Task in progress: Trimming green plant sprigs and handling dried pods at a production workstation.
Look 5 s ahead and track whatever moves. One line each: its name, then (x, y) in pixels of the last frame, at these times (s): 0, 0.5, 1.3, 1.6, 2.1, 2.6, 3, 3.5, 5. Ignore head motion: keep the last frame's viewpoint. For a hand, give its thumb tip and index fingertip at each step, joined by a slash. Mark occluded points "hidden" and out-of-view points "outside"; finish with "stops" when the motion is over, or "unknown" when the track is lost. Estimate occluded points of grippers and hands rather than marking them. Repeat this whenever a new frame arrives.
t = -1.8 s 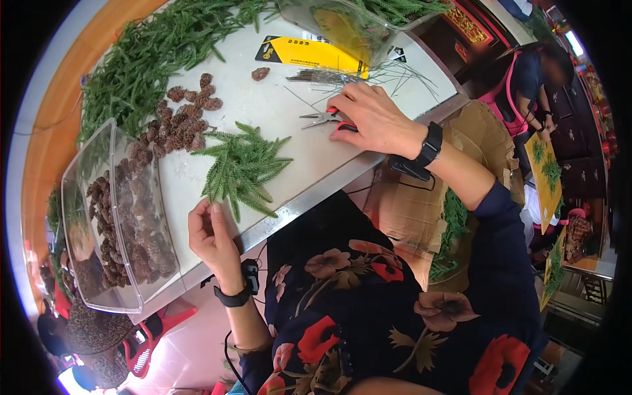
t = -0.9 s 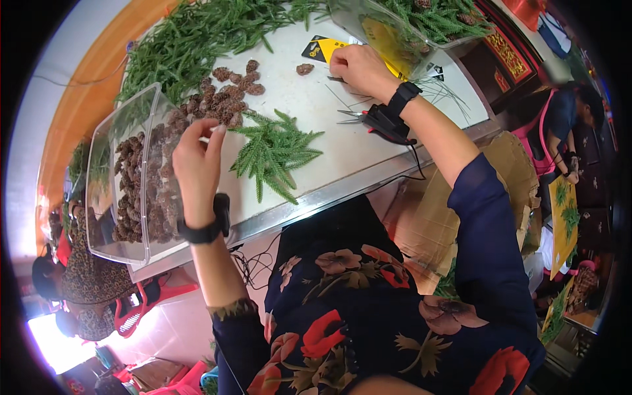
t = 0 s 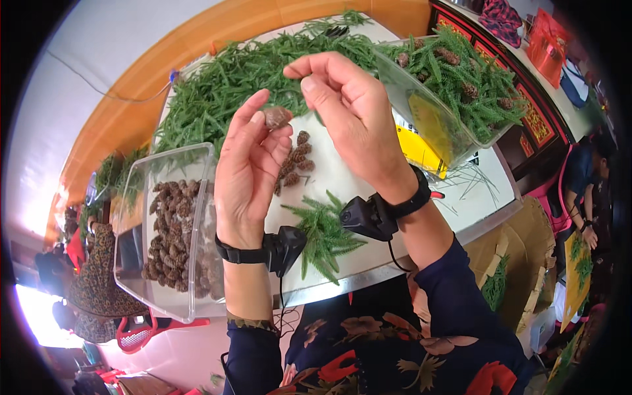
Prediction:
small brown pine cone: (276, 118) (255, 103) (269, 107) (273, 107) (260, 110) (256, 112) (252, 115) (260, 116) (285, 134)
thin piece of wire: hidden (268, 104) (281, 101) (284, 100) (274, 109) (270, 112) (267, 116) (275, 110) hidden
left hand: (256, 117)/(267, 97) (235, 112)/(245, 88) (252, 115)/(261, 95) (255, 110)/(264, 93) (240, 110)/(251, 97) (233, 109)/(247, 97) (228, 110)/(242, 97) (235, 111)/(246, 100) (269, 120)/(281, 117)
right hand: (305, 85)/(290, 72) (287, 109)/(284, 103) (290, 106)/(287, 94) (292, 104)/(290, 91) (284, 111)/(287, 106) (280, 112)/(283, 109) (276, 115)/(279, 112) (289, 105)/(286, 105) (291, 117)/(292, 112)

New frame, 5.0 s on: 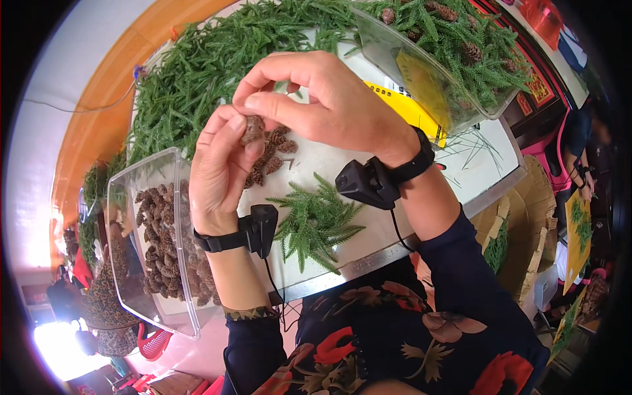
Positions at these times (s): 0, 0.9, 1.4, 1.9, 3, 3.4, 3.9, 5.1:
small brown pine cone: (253, 128) (242, 116) (244, 112) (268, 119) (235, 137) (271, 221) hidden (306, 304)
thin piece of wire: hidden (253, 102) (249, 94) (249, 87) (238, 112) (250, 196) (291, 246) hidden
left hand: (231, 116)/(245, 108) (221, 111)/(237, 96) (224, 110)/(237, 92) (251, 110)/(261, 99) (216, 136)/(221, 120) (250, 214)/(255, 189) (290, 254)/(301, 245) (299, 306)/(315, 304)
right hand: (255, 110)/(256, 103) (265, 97)/(265, 94) (260, 94)/(260, 92) (252, 97)/(253, 97) (246, 95)/(244, 100) (260, 213)/(257, 210) (300, 244)/(299, 239) (327, 286)/(306, 297)

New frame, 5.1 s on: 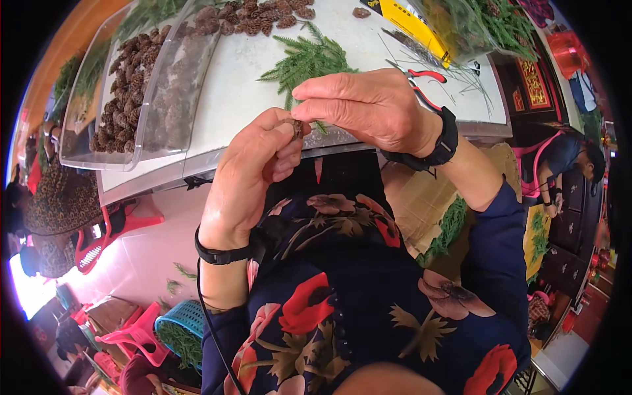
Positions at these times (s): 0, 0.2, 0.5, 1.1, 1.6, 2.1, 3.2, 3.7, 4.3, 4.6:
small brown pine cone: (295, 128) (301, 140) (327, 132) (340, 155) (350, 143) (351, 118) (375, 121) (331, 93) (339, 74) (344, 80)
green plant sprig: hidden hidden hidden hidden hidden hidden (296, 18) (292, 32) (307, 52) (310, 60)
thin piece of wire: hidden hidden (335, 119) (350, 134) (362, 129) (367, 103) (380, 98) (334, 68) (344, 49) (348, 52)
left hand: (288, 128)/(305, 134) (303, 139)/(314, 144) (325, 140)/(320, 133) (345, 154)/(351, 154) (353, 146)/(363, 149) (363, 121)/(354, 112) (274, 25)/(262, 1) (261, 43)/(253, 28) (288, 54)/(283, 46) (283, 58)/(281, 51)
right hand: (326, 115)/(304, 108) (333, 129)/(317, 125) (344, 131)/(338, 122) (365, 143)/(359, 140) (369, 140)/(365, 132) (374, 111)/(364, 108) (391, 111)/(383, 110) (346, 76)/(340, 78) (352, 57)/(350, 68) (360, 62)/(355, 73)

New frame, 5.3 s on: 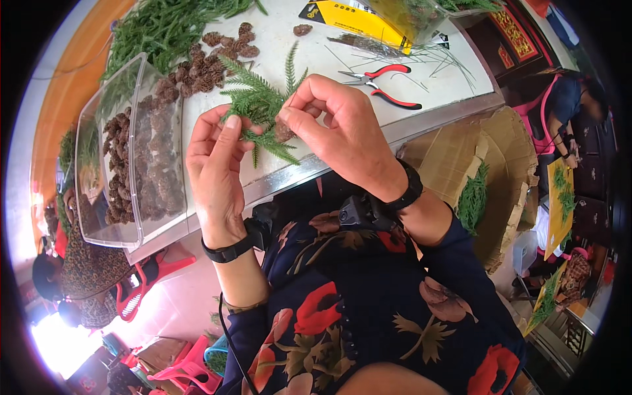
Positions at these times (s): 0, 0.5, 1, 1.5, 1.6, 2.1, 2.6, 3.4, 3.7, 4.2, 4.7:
small brown pine cone: (284, 129) (288, 133) (284, 140) (307, 127) (309, 128) hidden hidden hidden (313, 154) (323, 146) (314, 154)
green plant sprig: (261, 105) (263, 110) (264, 112) (264, 113) (266, 114) (271, 113) (278, 115) (298, 120) (309, 117) (303, 122) (298, 132)
thin piece of wire: (285, 105) (288, 107) (281, 113) hidden hidden hidden hidden (291, 130) hidden hidden hidden
left hand: (230, 118)/(233, 107) (229, 119)/(239, 109) (220, 117)/(241, 110) (232, 120)/(242, 116) (234, 120)/(244, 116) (247, 121)/(261, 114) (251, 126)/(264, 119) (281, 128)/(285, 121) (304, 131)/(303, 124) (309, 135)/(300, 130) (303, 143)/(296, 138)
right hand: (288, 115)/(294, 118) (292, 120)/(295, 123) (284, 124)/(290, 125) (288, 127)/(294, 126) (289, 127)/(296, 126) (284, 129)/(293, 122) (293, 134)/(297, 112) (315, 147)/(312, 135) (324, 147)/(326, 133) (326, 146)/(338, 149) (312, 121)/(309, 97)

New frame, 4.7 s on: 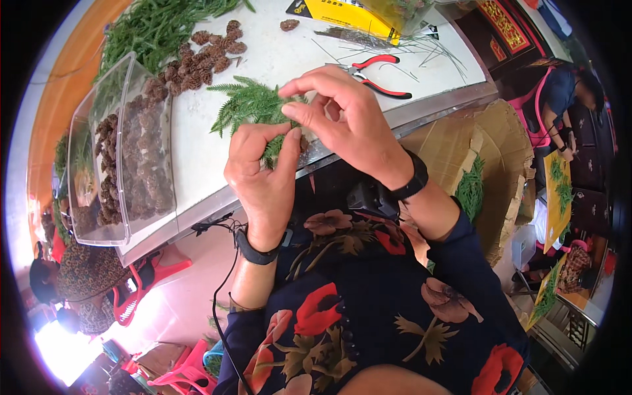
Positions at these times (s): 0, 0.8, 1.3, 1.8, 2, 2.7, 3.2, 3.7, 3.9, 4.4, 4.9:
red-handled needle-nose pliers: (362, 72) (362, 72) (362, 72) (362, 72) (362, 72) (370, 67) (308, 96) (300, 112) (301, 112) (306, 105) (302, 109)
small brown pine cone: (302, 145) (279, 154) (279, 148) (277, 145) (268, 139) (257, 137) (268, 157) (265, 186) (264, 181) (262, 146) (259, 182)
green plant sprig: (284, 123) (269, 138) (266, 132) (275, 126) (271, 117) (267, 117) (286, 140) (293, 173) (291, 169) (269, 131) (287, 182)
left hand: (290, 134)/(282, 129) (264, 141)/(259, 135) (270, 132)/(265, 127) (271, 122)/(271, 117) (260, 115)/(261, 111) (251, 114)/(252, 111) (265, 133)/(264, 126) (261, 155)/(266, 139) (262, 149)/(264, 135) (255, 125)/(255, 119) (259, 143)/(268, 127)
right hand: (298, 111)/(295, 86) (290, 120)/(291, 120) (274, 119)/(274, 116) (275, 110)/(277, 100) (357, 98)/(350, 59) (383, 87)/(367, 62) (333, 86)/(300, 82) (312, 108)/(282, 104) (314, 107)/(290, 102) (328, 111)/(315, 99) (309, 111)/(288, 98)

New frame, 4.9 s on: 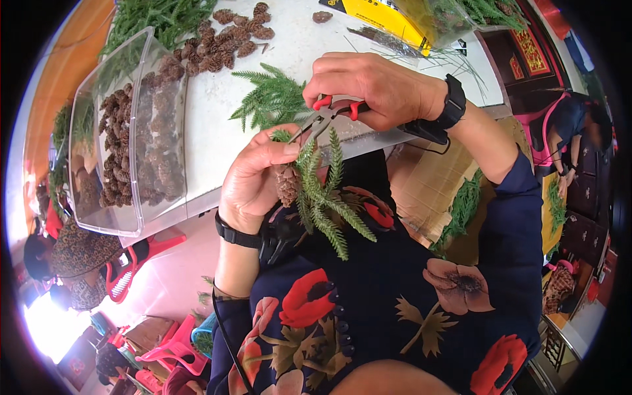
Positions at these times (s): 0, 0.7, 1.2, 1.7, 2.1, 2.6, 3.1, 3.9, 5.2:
red-handled needle-nose pliers: (332, 112) (336, 99) (338, 111) (343, 94) (338, 105) (341, 111) (345, 108) (346, 103) (340, 114)
small brown pine cone: (287, 185) (292, 158) (294, 179) (293, 157) (292, 177) (299, 152) (300, 158) (309, 154) (299, 142)
green plant sprig: (316, 188) (309, 150) (319, 179) (306, 148) (319, 176) (307, 143) (315, 152) (316, 167) (298, 139)
left hand: (291, 146)/(301, 129) (287, 128)/(290, 121) (294, 138)/(298, 131) (289, 124)/(290, 117) (295, 135)/(298, 128) (295, 123)/(294, 116) (294, 124)/(297, 117) (305, 131)/(306, 120) (294, 116)/(291, 105)
right hand: (339, 115)/(321, 100) (352, 101)/(336, 88) (349, 113)/(336, 102) (353, 101)/(345, 85) (344, 105)/(328, 93) (355, 121)/(355, 110) (357, 119)/(353, 103) (367, 113)/(362, 100) (343, 134)/(357, 119)

